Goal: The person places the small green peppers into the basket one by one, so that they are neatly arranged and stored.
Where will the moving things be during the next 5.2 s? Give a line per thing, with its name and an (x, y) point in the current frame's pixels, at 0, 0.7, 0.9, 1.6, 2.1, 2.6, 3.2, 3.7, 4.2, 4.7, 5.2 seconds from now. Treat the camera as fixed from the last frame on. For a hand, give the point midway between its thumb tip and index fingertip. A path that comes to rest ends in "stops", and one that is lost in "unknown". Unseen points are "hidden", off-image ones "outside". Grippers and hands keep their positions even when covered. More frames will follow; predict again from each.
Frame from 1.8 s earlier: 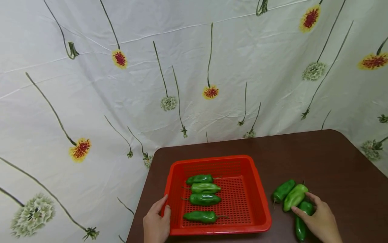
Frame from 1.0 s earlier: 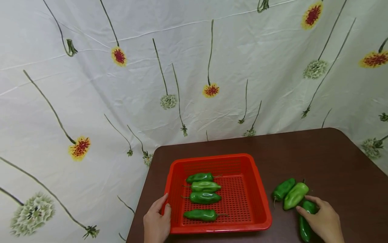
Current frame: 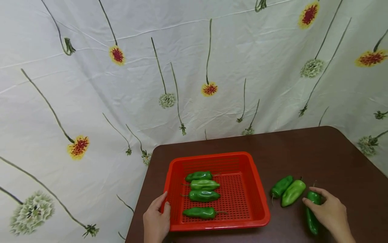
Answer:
long dark green pepper: (313, 213) (316, 198) (317, 191) (304, 171) (290, 158) (274, 152) (261, 147) (249, 149) (238, 154) (222, 160) (213, 167)
right hand: (298, 193) (302, 177) (301, 171) (289, 154) (274, 142) (256, 137) (241, 135) (228, 139) (216, 145) (201, 154) (192, 163)

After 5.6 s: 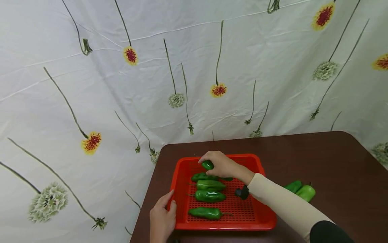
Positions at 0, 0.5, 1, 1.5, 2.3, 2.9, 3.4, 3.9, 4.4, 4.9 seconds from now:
long dark green pepper: (216, 171) (213, 175) (212, 177) (213, 178) stops
right hand: (195, 169) (192, 174) (192, 177) (193, 178) (191, 179) (190, 176) (191, 174) (192, 167) (198, 151) (214, 145)

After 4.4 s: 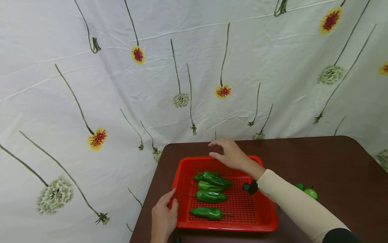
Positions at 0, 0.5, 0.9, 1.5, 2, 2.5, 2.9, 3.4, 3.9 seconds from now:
right hand: (202, 151) (217, 145) (232, 139) (258, 143) (270, 147) (290, 152) (306, 164) (311, 179) (305, 189)

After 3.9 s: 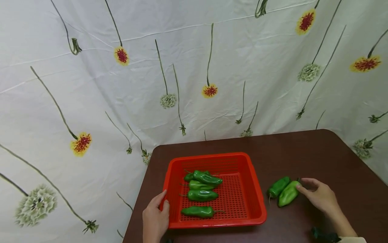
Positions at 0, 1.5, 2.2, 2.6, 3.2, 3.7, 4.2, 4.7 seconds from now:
plump light green pepper: (289, 193) (292, 194) (298, 195) (294, 184) (286, 164) (283, 153) (275, 146) (266, 142)
right hand: (290, 182) (282, 180) (284, 180) (286, 173) (285, 155) (282, 144) (277, 135) (267, 128)

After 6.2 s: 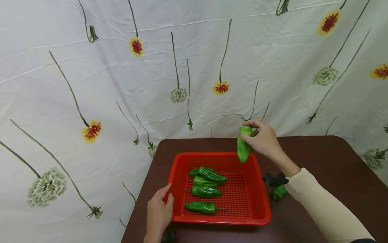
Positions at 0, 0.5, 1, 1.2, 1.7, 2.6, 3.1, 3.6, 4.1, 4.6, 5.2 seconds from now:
plump light green pepper: (244, 144) (233, 147) (220, 155) (219, 160) (212, 167) (205, 184) (203, 190) (204, 194) (205, 195) (207, 197) (208, 201)
right hand: (234, 130) (222, 135) (208, 144) (205, 149) (198, 156) (190, 174) (186, 183) (187, 187) (188, 190) (187, 196) (188, 198)

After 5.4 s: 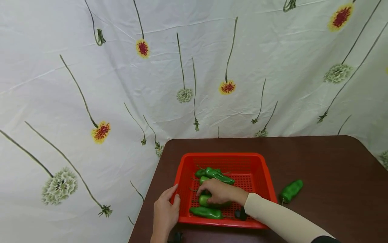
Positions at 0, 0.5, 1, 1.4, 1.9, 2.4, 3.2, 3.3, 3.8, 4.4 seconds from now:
right hand: (194, 198) (194, 196) (193, 188) (197, 176) (206, 159) (227, 138) (263, 136) (265, 140) (276, 156) (280, 177)

